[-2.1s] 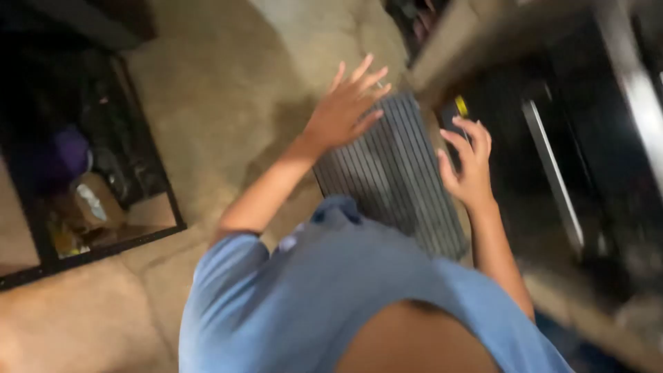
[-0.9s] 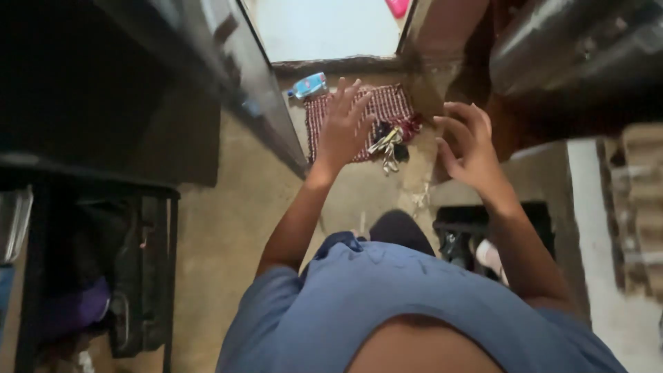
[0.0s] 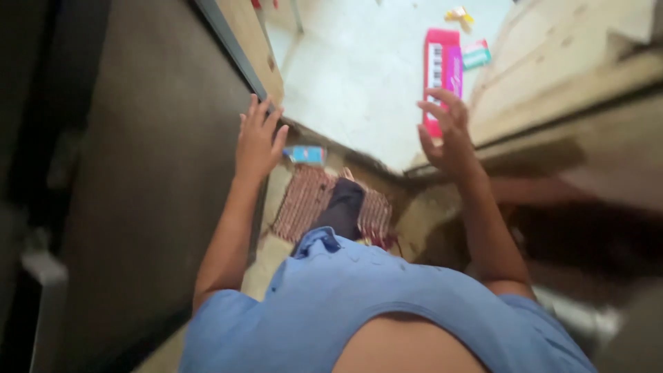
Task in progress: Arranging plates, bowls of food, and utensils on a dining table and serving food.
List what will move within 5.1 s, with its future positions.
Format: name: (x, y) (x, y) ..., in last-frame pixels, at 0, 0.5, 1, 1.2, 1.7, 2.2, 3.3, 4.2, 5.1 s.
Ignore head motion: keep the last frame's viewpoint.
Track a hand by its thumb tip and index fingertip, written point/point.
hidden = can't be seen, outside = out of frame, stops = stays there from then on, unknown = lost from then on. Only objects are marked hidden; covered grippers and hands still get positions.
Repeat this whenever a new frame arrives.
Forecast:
left hand: (287, 128)/(282, 110) outside outside outside outside outside outside outside outside
right hand: (419, 124)/(420, 103) outside outside outside outside outside outside outside outside

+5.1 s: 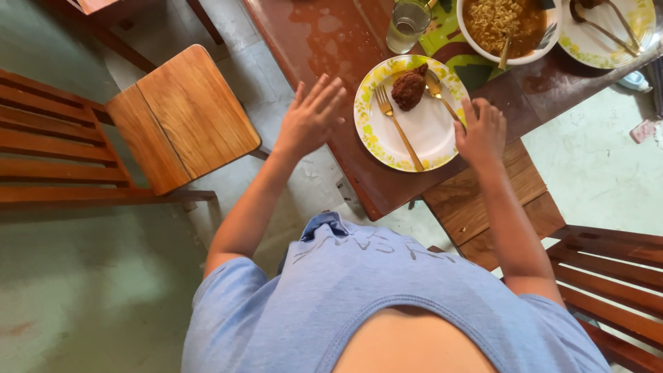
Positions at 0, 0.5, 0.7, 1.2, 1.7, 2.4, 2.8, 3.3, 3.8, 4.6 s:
left hand: (347, 118)/(347, 90) (294, 81)/(288, 46) (291, 86)/(283, 51) (308, 113)/(297, 81) (333, 144)/(315, 95) (307, 93)/(300, 45) (241, 16)/outside outside outside outside
right hand: (456, 123)/(465, 97) (446, 96)/(466, 56) (446, 102)/(463, 62) (457, 130)/(465, 93) (456, 135)/(463, 99) (451, 106)/(467, 68) (376, 67)/(399, 27) (391, 59)/(419, 18) (428, 26)/outside outside

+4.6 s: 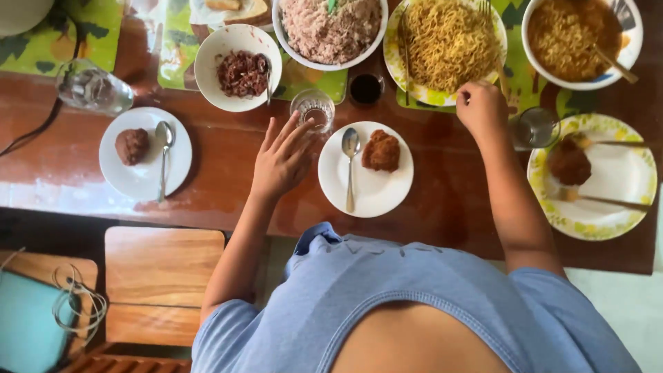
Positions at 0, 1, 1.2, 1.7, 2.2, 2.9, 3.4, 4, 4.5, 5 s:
gold serving fork: (495, 50) (495, 50) (505, 60) (511, 63) (495, 63) (500, 45) (493, 63) (488, 68) stops
silver serving spoon: (267, 78) (267, 78) (267, 78) (267, 78) (267, 78) (267, 78) (267, 78) (267, 78) (267, 78) (238, 84)
left hand: (318, 151)/(321, 136) (271, 151)/(280, 142) (271, 147)/(280, 138) (273, 144)/(283, 136) (278, 146)/(288, 139) (256, 158)/(265, 150) (261, 163)/(269, 153) (277, 146)/(261, 116) (261, 122)/(251, 106) (242, 92)/(243, 92)
right hand: (457, 94)/(458, 91) (467, 78)/(462, 83) (495, 78)/(529, 59) (507, 85)/(523, 64) (480, 103)/(496, 75) (480, 85)/(487, 69) (454, 96)/(458, 100) (414, 141)/(422, 112) (414, 145)/(424, 116) (433, 143)/(437, 120)

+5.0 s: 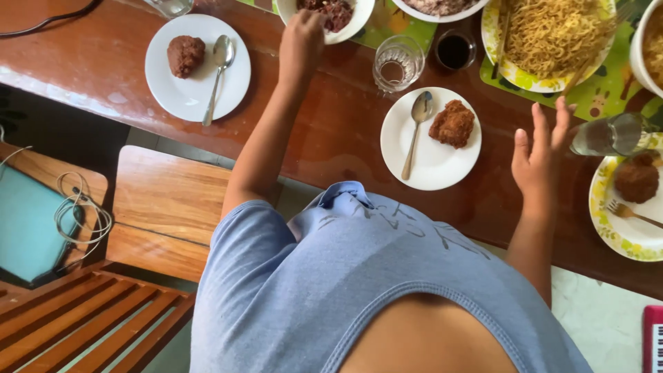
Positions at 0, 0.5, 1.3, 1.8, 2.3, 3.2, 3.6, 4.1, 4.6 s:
silver serving spoon: (315, 16) (285, 15) (300, 10) outside outside (300, 2) (300, 13) stops
left hand: (318, 27)/(320, 27) (262, 24)/(268, 27) (280, 10)/(281, 17) outside (285, 9)/(287, 6) (295, 32)/(294, 17) (403, 46)/(424, 22) (485, 119)/(504, 106) (510, 144)/(525, 130)
right hand: (521, 128)/(532, 105) (508, 113)/(512, 93) (514, 121)/(518, 103) (514, 130)/(520, 108) (532, 139)/(540, 119) (659, 145)/outside outside outside outside

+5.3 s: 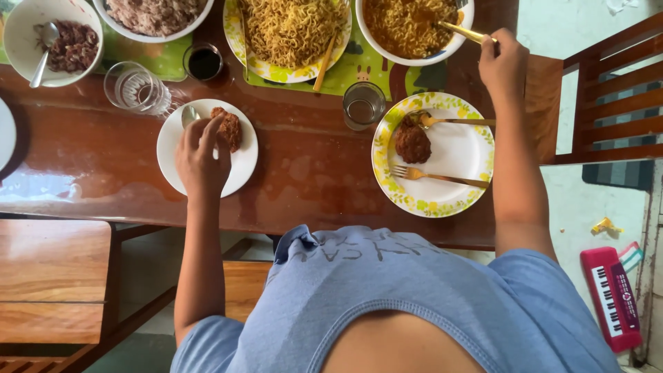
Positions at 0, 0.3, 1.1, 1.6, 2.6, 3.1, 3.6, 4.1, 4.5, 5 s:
gold serving fork: (459, 30) (483, 8) (451, 44) stops
left hand: (214, 135)/(222, 117) (231, 123)/(235, 109) (249, 122)/(249, 130) (197, 138)/(182, 107) outside outside (95, 112)/(71, 75) (192, 78)/(181, 38) (224, 82)/(226, 46) (339, 131)/(359, 106)
right hand: (489, 35)/(489, 49) (509, 16)/(511, 36) (466, 56)/(473, 49) (347, 59)/(348, 29) (94, 109)/(75, 76) (121, 104)/(93, 78) (283, 106)/(275, 76) (361, 152)/(371, 124) (351, 170)/(364, 146) (412, 216)/(434, 197)

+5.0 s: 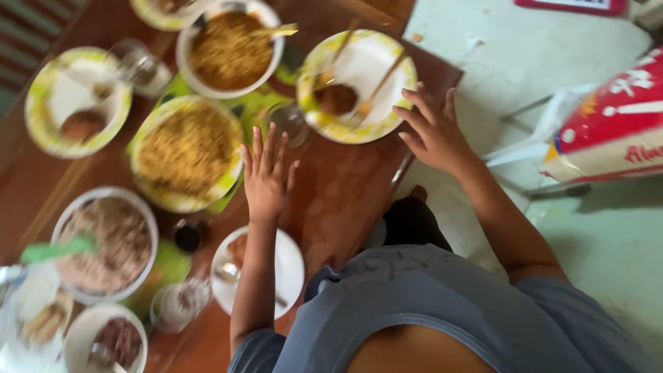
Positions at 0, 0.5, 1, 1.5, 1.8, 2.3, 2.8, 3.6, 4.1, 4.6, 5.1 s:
left hand: (298, 160)/(287, 134) (438, 42)/(443, 8) outside outside outside (417, 61)/(405, 53) (494, 102)/(488, 104) (473, 130)/(465, 129) (436, 99)/(422, 94) (418, 52)/(404, 36) outside
right hand: (401, 134)/(393, 108) (543, 41)/(542, 12) (572, 2)/outside outside outside outside outside outside outside outside outside

